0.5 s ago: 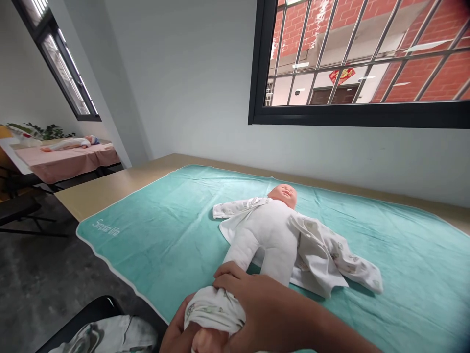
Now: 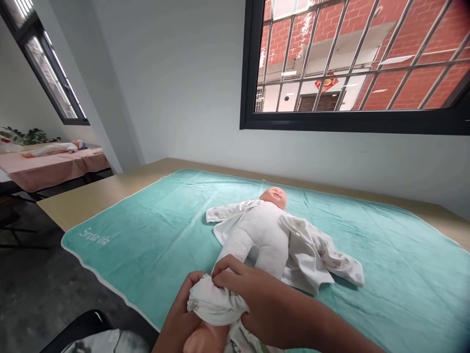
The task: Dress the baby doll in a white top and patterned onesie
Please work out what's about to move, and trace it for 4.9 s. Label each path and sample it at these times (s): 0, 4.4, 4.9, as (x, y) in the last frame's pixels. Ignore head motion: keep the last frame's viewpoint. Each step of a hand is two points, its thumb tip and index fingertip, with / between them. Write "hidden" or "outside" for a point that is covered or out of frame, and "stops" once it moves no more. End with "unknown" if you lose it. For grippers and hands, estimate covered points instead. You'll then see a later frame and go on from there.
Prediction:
baby doll: (261, 230) (271, 228) (271, 228)
patterned onesie pants: (217, 304) (269, 298) (271, 307)
right hand: (252, 318)/(213, 295) (312, 305)/(308, 312) (301, 329)/(308, 320)

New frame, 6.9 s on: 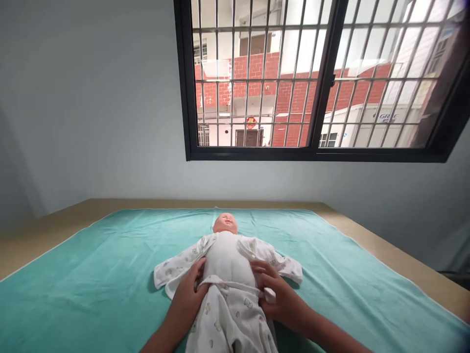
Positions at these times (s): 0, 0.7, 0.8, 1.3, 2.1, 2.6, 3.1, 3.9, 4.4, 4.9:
baby doll: (226, 259) (226, 259) (226, 259) (226, 259) (225, 243) (228, 237) (227, 240) stops
patterned onesie pants: (230, 318) (231, 313) (231, 311) (229, 298) (226, 292) (227, 281) (226, 276) (226, 277) (226, 278) (225, 281)
white baby top: (263, 255) (263, 255) (263, 255) (263, 255) (263, 255) (263, 255) (263, 255) (263, 255) (263, 255) (266, 268)
left hand: (210, 277)/(208, 258) (212, 282)/(210, 256) (211, 282)/(211, 258) (209, 264)/(212, 268) (209, 253)/(212, 238) (213, 240)/(213, 233) (212, 234)/(211, 234) (207, 258)/(213, 235) unknown
right hand: (261, 300)/(262, 297) (242, 284)/(246, 290) (244, 273)/(240, 282) (237, 252)/(240, 258) (239, 252)/(237, 233) (243, 241)/(237, 235) (241, 234)/(240, 237) (243, 265)/(237, 233) (242, 266)/(239, 236) (253, 254)/(239, 238)

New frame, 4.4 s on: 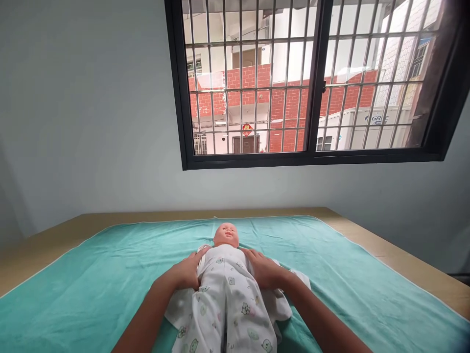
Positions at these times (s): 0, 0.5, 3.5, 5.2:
white baby top: (276, 300) (266, 291) (275, 267) (275, 267)
right hand: (244, 287)/(239, 251) (255, 272)/(239, 253) (252, 275)/(249, 281) (252, 261)/(258, 275)

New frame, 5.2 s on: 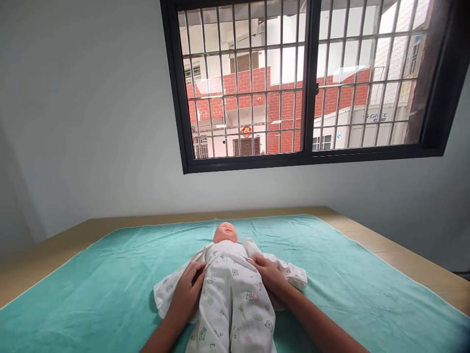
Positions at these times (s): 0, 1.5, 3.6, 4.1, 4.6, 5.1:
patterned onesie pants: (231, 298) (231, 294) (232, 285) (232, 285) (232, 285) (231, 289)
white baby top: (275, 265) (269, 281) (281, 286) (280, 289) (282, 282) (282, 279)
left hand: (207, 270)/(210, 266) (207, 264)/(202, 269) (212, 274)/(215, 249) stops
right hand: (249, 259)/(255, 271) (245, 256)/(247, 261) unknown

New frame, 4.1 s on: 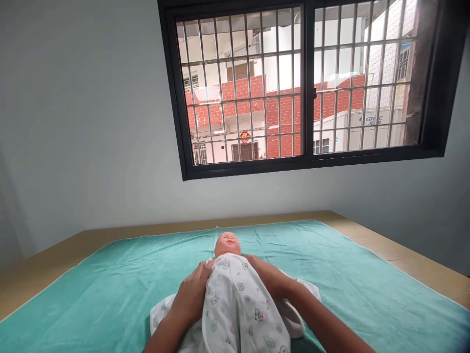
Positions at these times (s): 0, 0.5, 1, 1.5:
baby doll: (230, 264) (230, 264) (229, 265) (228, 273)
patterned onesie pants: (237, 304) (238, 304) (237, 309) (238, 326)
white baby top: (292, 308) (294, 299) (294, 296) (297, 294)

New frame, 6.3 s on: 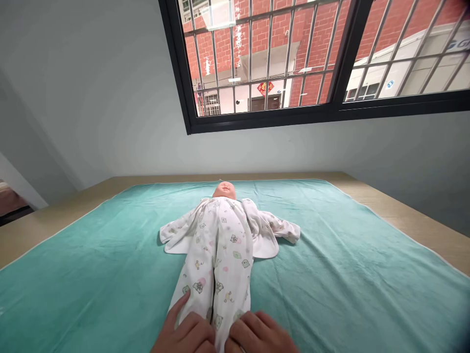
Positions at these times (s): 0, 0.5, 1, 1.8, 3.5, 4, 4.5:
patterned onesie pants: hidden hidden (215, 258) (217, 246) (228, 248) stops
white baby top: (261, 229) (261, 229) (261, 229) (260, 222) (252, 219) stops

